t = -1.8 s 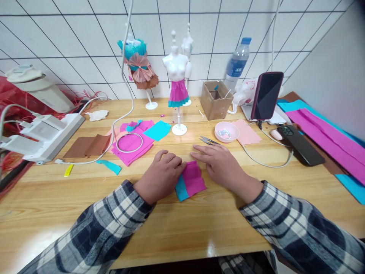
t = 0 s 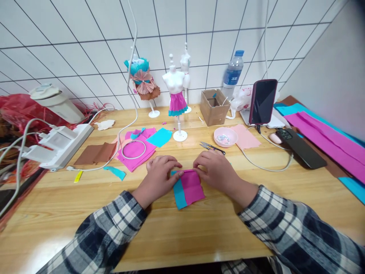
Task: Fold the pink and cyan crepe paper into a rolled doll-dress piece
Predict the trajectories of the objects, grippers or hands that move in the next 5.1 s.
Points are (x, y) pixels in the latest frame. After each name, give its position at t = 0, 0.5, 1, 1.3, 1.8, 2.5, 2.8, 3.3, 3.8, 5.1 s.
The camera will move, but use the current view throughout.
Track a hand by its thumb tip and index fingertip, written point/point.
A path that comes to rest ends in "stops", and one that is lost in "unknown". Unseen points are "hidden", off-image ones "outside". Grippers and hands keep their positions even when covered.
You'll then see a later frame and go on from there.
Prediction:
pink and cyan crepe paper piece: (188, 188) (189, 192) (186, 184) (187, 182) (186, 168) (186, 154) (189, 157) stops
left hand: (180, 171)/(180, 166) (185, 175)/(183, 170) (179, 174)/(179, 175) (180, 175)/(180, 173) (176, 166)/(179, 164) (179, 162)/(181, 164) (181, 169)/(183, 167) (185, 170)/(185, 168) (184, 168)/(184, 172) (184, 164)/(179, 164)
right hand: (196, 167)/(196, 169) (194, 170)/(196, 172) (194, 170)/(191, 168) (193, 170)/(191, 169) (195, 163)/(192, 157) (195, 161)/(194, 163) (198, 166)/(196, 166) (199, 166)/(196, 167) (200, 167)/(198, 167) (201, 165)/(203, 167)

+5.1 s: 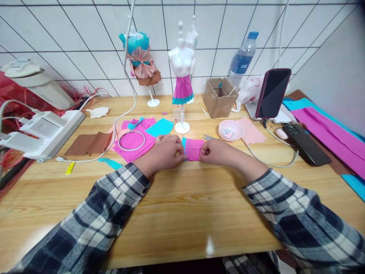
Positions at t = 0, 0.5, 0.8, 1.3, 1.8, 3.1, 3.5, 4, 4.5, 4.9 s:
pink and cyan crepe paper piece: (193, 150) (193, 148) (193, 148) (194, 149) (193, 150) (195, 152) (195, 150) (193, 151) (191, 183) (189, 176)
left hand: (186, 157)/(181, 157) (189, 166)/(191, 157) (193, 173)/(195, 161) (192, 175)/(195, 161) (193, 175)/(197, 162) (184, 160)/(184, 160) (186, 161)/(185, 155) (182, 159)/(184, 160) (180, 167)/(181, 168) (179, 161)/(182, 163)
right hand: (204, 159)/(206, 161) (203, 160)/(206, 162) (202, 159)/(207, 161) (208, 170)/(201, 154) (206, 170)/(199, 158) (202, 166)/(197, 155) (200, 159)/(201, 161) (199, 159)/(197, 159) (199, 162)/(198, 167) (196, 158)/(193, 157)

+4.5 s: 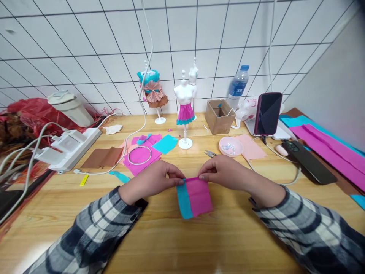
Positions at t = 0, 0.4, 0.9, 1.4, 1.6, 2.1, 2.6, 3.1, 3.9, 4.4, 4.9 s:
pink and cyan crepe paper piece: (194, 197) (193, 189) (193, 187) (194, 187) (194, 187) (194, 187) (196, 188) (196, 186) (195, 186) (191, 189) (191, 188)
left hand: (183, 181)/(185, 182) (183, 175)/(185, 176) (184, 174)/(186, 175) (184, 175)/(187, 175) (184, 175)/(188, 177) (178, 181)/(186, 181) (179, 185)/(187, 183) (179, 187)/(187, 183) (177, 187)/(184, 181) (181, 175)/(181, 174) (184, 174)/(185, 173)
right hand: (201, 176)/(200, 182) (199, 172)/(197, 172) (201, 173)/(198, 172) (203, 173)/(201, 174) (203, 173)/(205, 176) (212, 176)/(204, 178) (205, 179)/(193, 175) (215, 175)/(199, 169) (204, 180)/(193, 176) (202, 176)/(197, 170) (202, 177)/(201, 175)

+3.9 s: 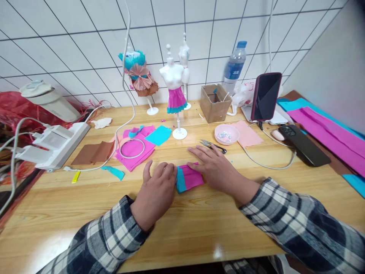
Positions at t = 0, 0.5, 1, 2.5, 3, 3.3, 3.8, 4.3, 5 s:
thin white tape roll: (132, 148) (132, 148) (132, 148) (133, 149) (167, 149) (181, 163) (178, 163) (176, 164) (182, 167)
left hand: (171, 179)/(178, 172) (174, 167)/(175, 166) (178, 166)/(179, 165) (132, 159)/(134, 157) (165, 155)/(165, 157) (182, 174)/(183, 172) (184, 179)/(189, 174) (182, 177)/(188, 172) (171, 172)/(177, 172)
right hand: (199, 170)/(188, 167) (197, 166)/(192, 161) (197, 167)/(196, 166) (214, 146)/(209, 144) (198, 161)/(194, 145) (196, 167)/(180, 152) (187, 172)/(188, 168) (188, 172)/(187, 163) (195, 179)/(189, 181)

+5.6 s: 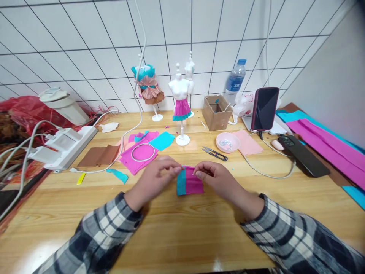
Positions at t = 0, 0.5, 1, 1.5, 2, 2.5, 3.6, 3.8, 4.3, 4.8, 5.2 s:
small piece of double-sided tape: (194, 172) (191, 177) (190, 173) (190, 177) (190, 178) (191, 179) hidden hidden hidden hidden hidden
left hand: (179, 167)/(180, 170) (191, 177)/(189, 182) (190, 176)/(191, 181) (190, 179)/(190, 182) (189, 180)/(191, 183) (189, 182)/(191, 183) (176, 179)/(178, 182) (177, 176)/(182, 179) (185, 181)/(184, 180) (176, 175)/(177, 178) (187, 183)/(184, 186)
right hand: (195, 173)/(194, 176) (193, 177)/(194, 180) (199, 173)/(194, 170) (195, 180)/(190, 179) (196, 181)/(190, 180) (193, 177)/(192, 181) (221, 109)/(221, 107) (223, 106)/(218, 103) (220, 117)/(216, 111) (191, 194)/(188, 193) (190, 180)/(185, 179)

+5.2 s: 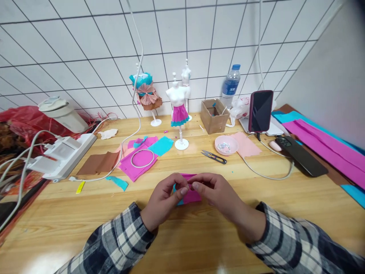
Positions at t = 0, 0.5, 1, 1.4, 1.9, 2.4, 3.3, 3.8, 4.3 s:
pink and cyan crepe paper piece: (189, 190) (189, 190) (189, 190) (189, 190) (189, 190) (190, 197) (184, 210) (182, 206) (181, 205)
small piece of double-sided tape: hidden (192, 187) (192, 182) (193, 183) (196, 180) (198, 177) (194, 187) (193, 187) hidden
left hand: (187, 189)/(185, 192) (192, 188)/(188, 193) (190, 187)/(192, 182) (189, 189)/(192, 187) (185, 179)/(188, 175) (194, 179)/(193, 179) (190, 191)/(189, 187) (190, 186)/(188, 183) (188, 185)/(187, 184)
right hand: (191, 185)/(186, 184) (191, 186)/(193, 188) (193, 184)/(189, 182) (196, 184)/(194, 186) (202, 171)/(202, 173) (200, 175)/(197, 177) (206, 189)/(198, 188) (205, 191)/(192, 190) (204, 189)/(194, 188)

